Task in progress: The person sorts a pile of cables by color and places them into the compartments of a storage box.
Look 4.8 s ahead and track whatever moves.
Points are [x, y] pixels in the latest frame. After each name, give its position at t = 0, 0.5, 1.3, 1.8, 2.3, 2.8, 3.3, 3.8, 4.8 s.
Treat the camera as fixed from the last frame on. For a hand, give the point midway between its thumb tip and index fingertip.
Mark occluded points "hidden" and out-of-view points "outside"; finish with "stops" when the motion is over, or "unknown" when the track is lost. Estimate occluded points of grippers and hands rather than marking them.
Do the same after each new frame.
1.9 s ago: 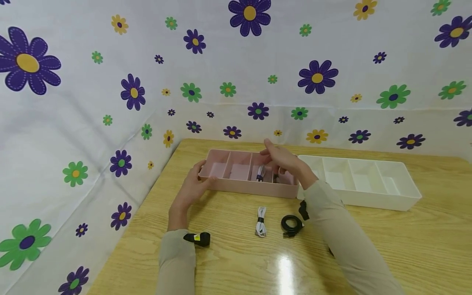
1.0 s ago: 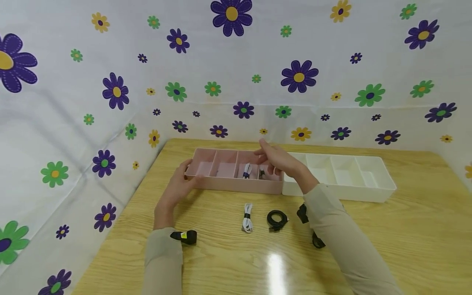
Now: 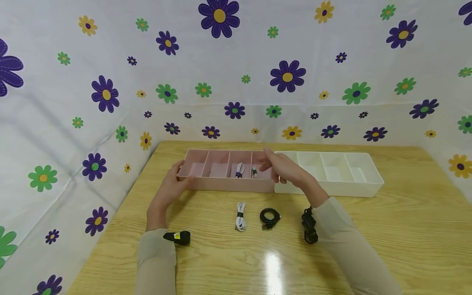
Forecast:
right hand: [252, 154] [265, 159] [279, 161] [279, 163] [284, 162] [279, 168] [275, 173] [274, 174] [241, 193]

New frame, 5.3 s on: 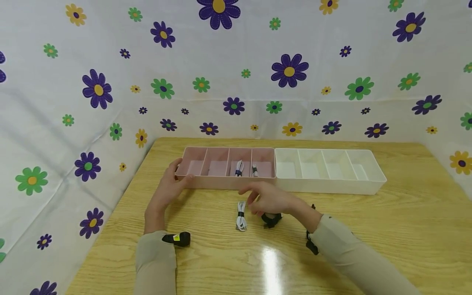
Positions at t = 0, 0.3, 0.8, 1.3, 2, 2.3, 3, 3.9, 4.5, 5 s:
white cable bundle with black tie: [241, 215] [241, 215] [240, 216] [240, 217] [236, 206] [234, 202] [225, 193] [221, 172] [220, 166] [218, 164]
right hand: [236, 198] [233, 200] [228, 202] [228, 204] [227, 193] [226, 190] [219, 180] [216, 161] [216, 156] [213, 155]

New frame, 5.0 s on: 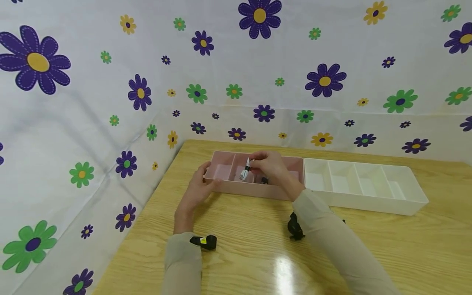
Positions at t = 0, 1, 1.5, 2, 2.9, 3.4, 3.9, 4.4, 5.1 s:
right hand: [241, 160] [233, 163] [229, 147] [226, 149] [229, 149] [234, 142] [236, 142] [247, 146] [266, 149]

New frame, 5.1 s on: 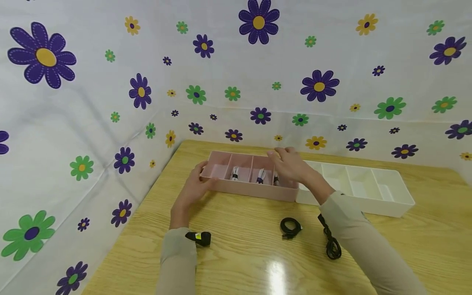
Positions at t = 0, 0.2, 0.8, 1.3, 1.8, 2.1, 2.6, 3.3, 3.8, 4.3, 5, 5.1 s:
right hand: [262, 150] [268, 153] [286, 159] [301, 163] [310, 171] [313, 174] [314, 179] [324, 185] [328, 187] [329, 189] [322, 206] [322, 212]

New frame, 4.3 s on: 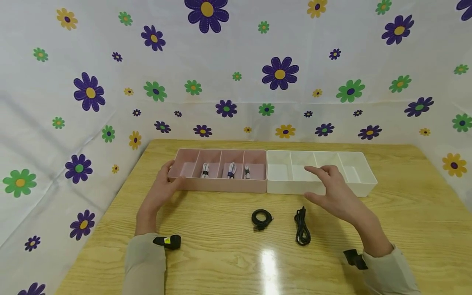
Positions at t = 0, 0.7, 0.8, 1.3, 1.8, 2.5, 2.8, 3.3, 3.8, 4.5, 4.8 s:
long black cable bundle: [302, 226] [302, 226] [302, 226] [301, 226] [304, 223] [306, 223] [306, 222] [307, 222] [304, 220] [304, 216] [302, 212]
right hand: [294, 179] [289, 197] [289, 203] [286, 217] [285, 217] [288, 216] [289, 215] [293, 215] [287, 214] [290, 211] [291, 209]

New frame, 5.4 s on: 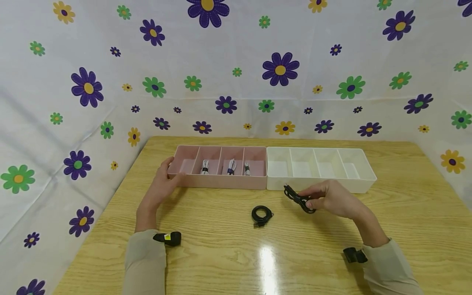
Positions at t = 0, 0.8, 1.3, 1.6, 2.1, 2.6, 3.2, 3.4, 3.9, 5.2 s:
long black cable bundle: [299, 200] [301, 186] [302, 176] [300, 171] [296, 165] [288, 160] [282, 157] [282, 155] [277, 157] [274, 163]
right hand: [291, 197] [294, 185] [293, 176] [290, 171] [288, 164] [279, 159] [273, 157] [272, 155] [268, 153] [265, 151]

